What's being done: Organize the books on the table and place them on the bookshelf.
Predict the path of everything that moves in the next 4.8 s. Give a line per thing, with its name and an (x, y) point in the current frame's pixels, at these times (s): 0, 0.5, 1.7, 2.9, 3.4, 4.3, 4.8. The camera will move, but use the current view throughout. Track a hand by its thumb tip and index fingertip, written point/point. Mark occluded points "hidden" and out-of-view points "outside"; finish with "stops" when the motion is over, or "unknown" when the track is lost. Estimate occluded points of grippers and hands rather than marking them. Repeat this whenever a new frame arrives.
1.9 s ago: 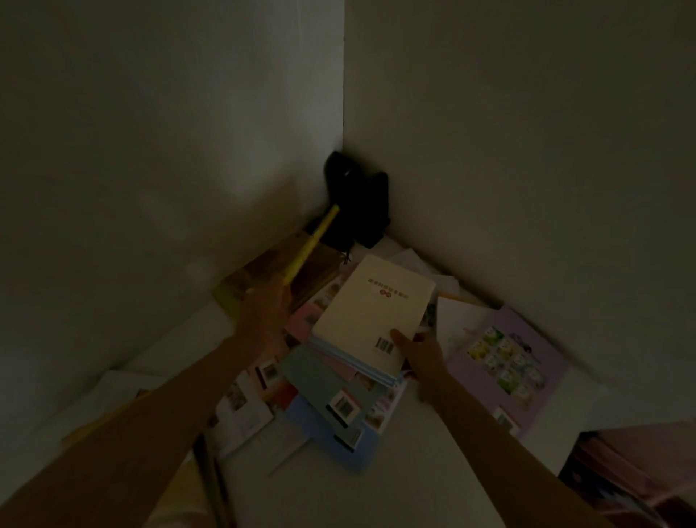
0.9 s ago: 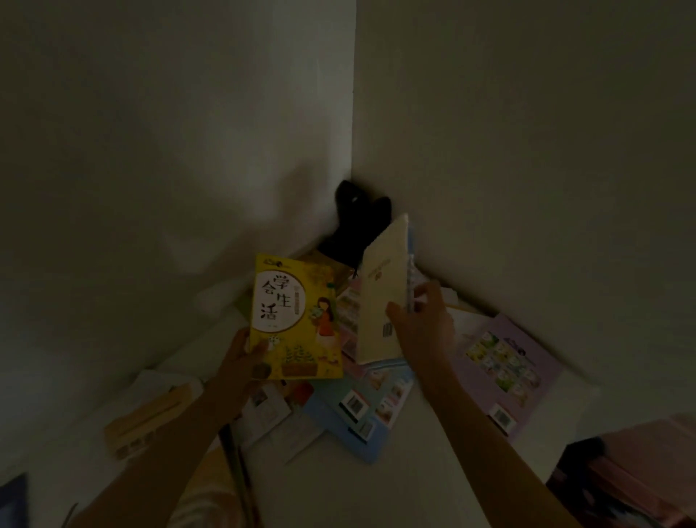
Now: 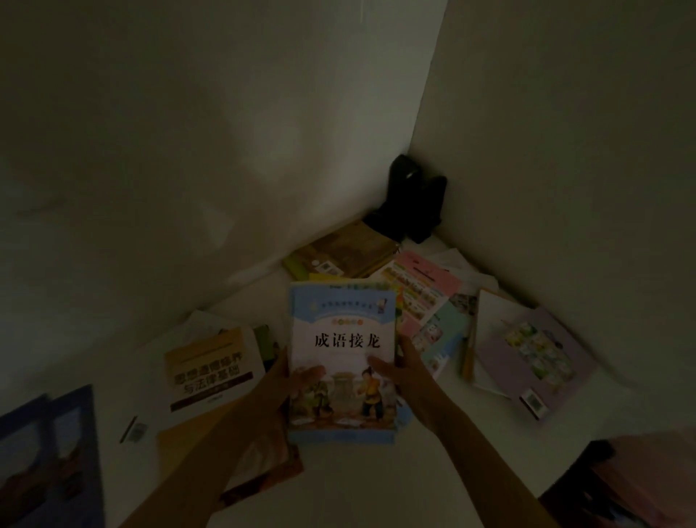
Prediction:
yellow book with girl on cover: (348, 283) (259, 344) (146, 367) hidden hidden hidden hidden
blue idiom chain books with cream back: (343, 363) (214, 423) (86, 521) hidden hidden hidden hidden
white and orange textbooks: (217, 408) hidden outside hidden hidden hidden hidden
left hand: (331, 369)/(316, 339) (197, 425)/(176, 416) (28, 514)/(26, 487) unknown
right hand: (367, 352)/(375, 331) (232, 398)/(248, 378) (109, 495)/(139, 446) unknown

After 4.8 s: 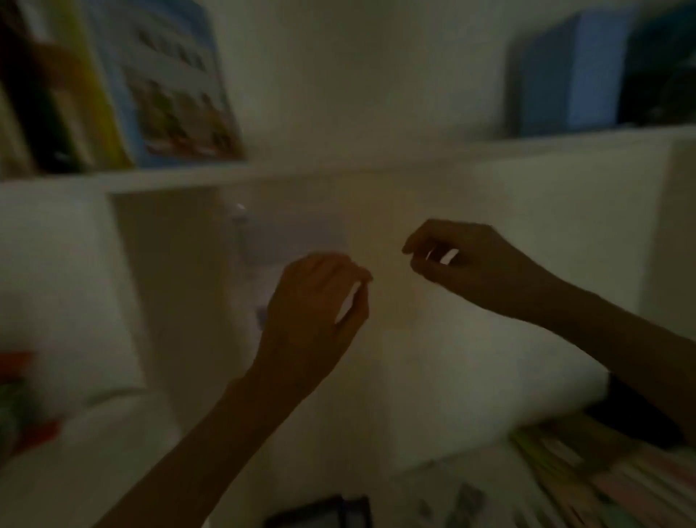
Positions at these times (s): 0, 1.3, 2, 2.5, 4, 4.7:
pink and teal books: (682, 521) (682, 521) (673, 510) (604, 498) (514, 493) outside
blue idiom story book: outside outside outside outside (577, 527) outside
orange idiom chain book: (585, 515) (585, 515) (585, 515) (585, 515) (585, 515) (619, 497)
left hand: (360, 281)/(364, 276) outside/(531, 515) (606, 490)/(595, 479) (596, 431)/(621, 459) (559, 508)/(553, 500) (507, 509)/(505, 513)
right hand: (409, 260)/(401, 253) outside outside (621, 471)/(604, 453) outside (607, 497)/(638, 507)

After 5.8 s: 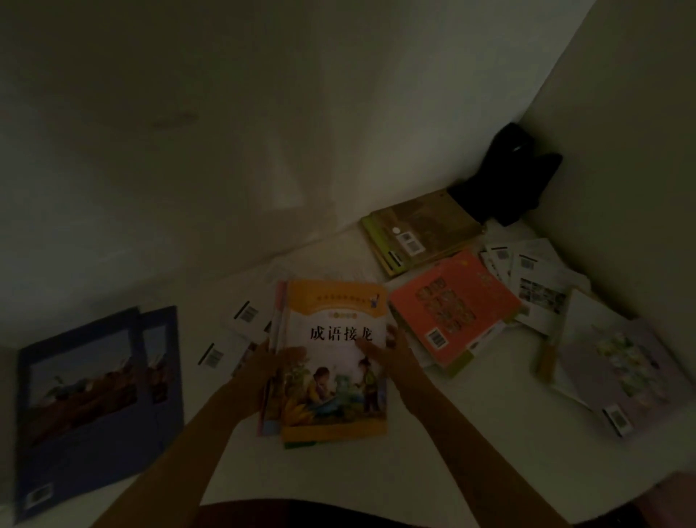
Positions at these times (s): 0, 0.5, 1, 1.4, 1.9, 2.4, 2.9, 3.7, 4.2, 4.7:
pink and teal books: (272, 348) (318, 292) hidden hidden hidden hidden hidden hidden hidden hidden
orange idiom chain book: (335, 361) (336, 354) (339, 362) (280, 373) hidden hidden hidden hidden hidden hidden
left hand: (304, 349)/(306, 335) (320, 369)/(303, 323) (327, 360)/(305, 327) (209, 419)/(159, 358) unknown
right hand: (357, 340)/(373, 326) (354, 366)/(362, 321) (350, 367)/(362, 337) (296, 394)/(313, 327) unknown

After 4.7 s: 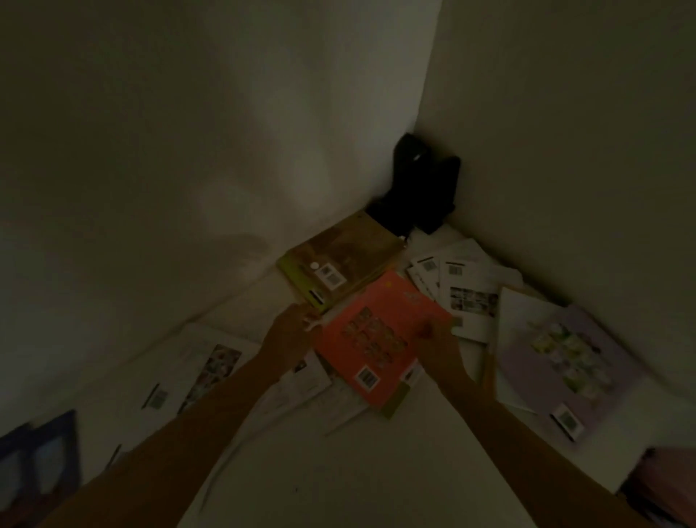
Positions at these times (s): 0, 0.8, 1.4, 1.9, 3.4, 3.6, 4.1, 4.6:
red and green idiom books: (381, 337) (381, 344) (411, 330) (332, 379) hidden hidden hidden hidden
yellow books with brown back: (340, 259) (342, 253) (327, 338) (277, 375) hidden hidden hidden hidden
left hand: (315, 330)/(314, 318) (347, 296)/(338, 264) (293, 336)/(298, 348) (251, 356)/(291, 365) unknown
right hand: (415, 338)/(410, 329) (418, 332)/(439, 355) (428, 303)/(437, 297) (286, 348)/(301, 303) unknown

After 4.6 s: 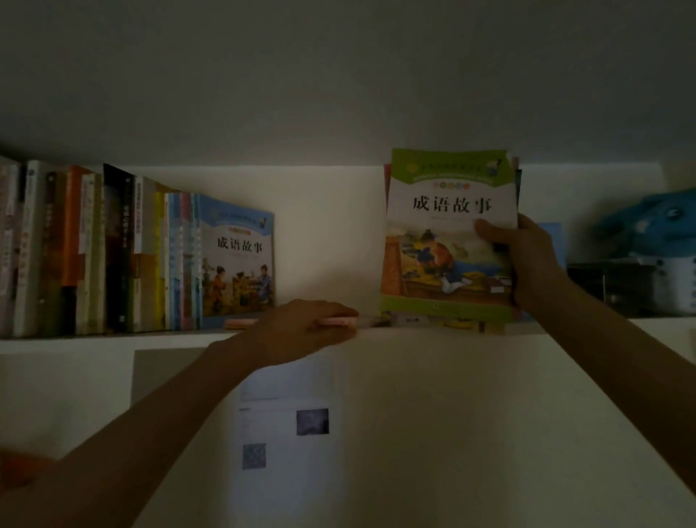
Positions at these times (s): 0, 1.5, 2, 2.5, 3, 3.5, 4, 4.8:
orange idiom chain book: (326, 321) (194, 276) (197, 262) (184, 263) (184, 263) (184, 263) (184, 263) hidden
red and green idiom books: (449, 240) (259, 253) (259, 261) (257, 261) (248, 258) (236, 260) (236, 261) hidden
yellow books with brown back: (446, 324) hidden hidden (218, 261) (221, 262) (206, 261) (209, 261) hidden
left hand: (355, 330)/(360, 310) (230, 289)/(199, 220) (224, 312)/(198, 232) (199, 272)/(166, 226) (146, 257)/(52, 238) (196, 267)/(162, 225) (213, 293)/(192, 240) outside
right hand: (472, 223)/(481, 212) (267, 245)/(271, 224) (207, 278)/(258, 233) (234, 241)/(250, 241) (238, 244)/(245, 250) (232, 238)/(248, 223) (207, 281)/(219, 224) outside

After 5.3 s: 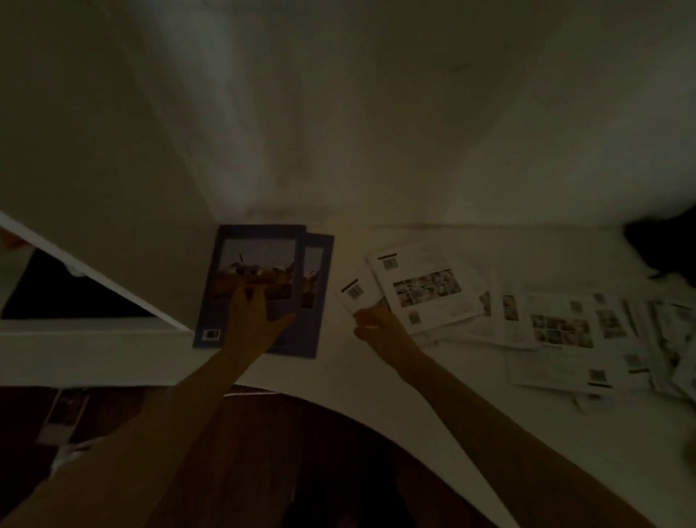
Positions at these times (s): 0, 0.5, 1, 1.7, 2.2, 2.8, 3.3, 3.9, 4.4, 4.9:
dark blue bird magazines: (264, 288) (280, 298) (350, 262) (302, 324) (307, 324) (305, 267) stops
white picture books with orange beast cover: (424, 286) (424, 286) (424, 286) (424, 279) (422, 265) (351, 287) (335, 327) (323, 331) (314, 330) (314, 330)
white picture book with thumbnail back: (364, 299) (364, 299) (364, 299) (364, 299) (364, 299) (364, 299) (364, 299) (408, 272) (414, 285) (426, 281)
left hand: (290, 314)/(265, 287) (290, 323)/(279, 309) (340, 246)/(344, 241) (278, 307)/(263, 290) (284, 303)/(271, 292) (307, 285)/(303, 274) (247, 312)/(234, 306) (296, 312)/(293, 295) (400, 327)/(402, 303) (430, 341)/(411, 294)
right hand: (357, 330)/(356, 316) (306, 303)/(308, 307) (332, 288)/(329, 270) (382, 314)/(408, 278) (431, 291)/(438, 261) (399, 296)/(406, 278) (366, 307)/(361, 276) (403, 277)/(418, 265) (450, 275)/(465, 280) (459, 279)/(456, 278)

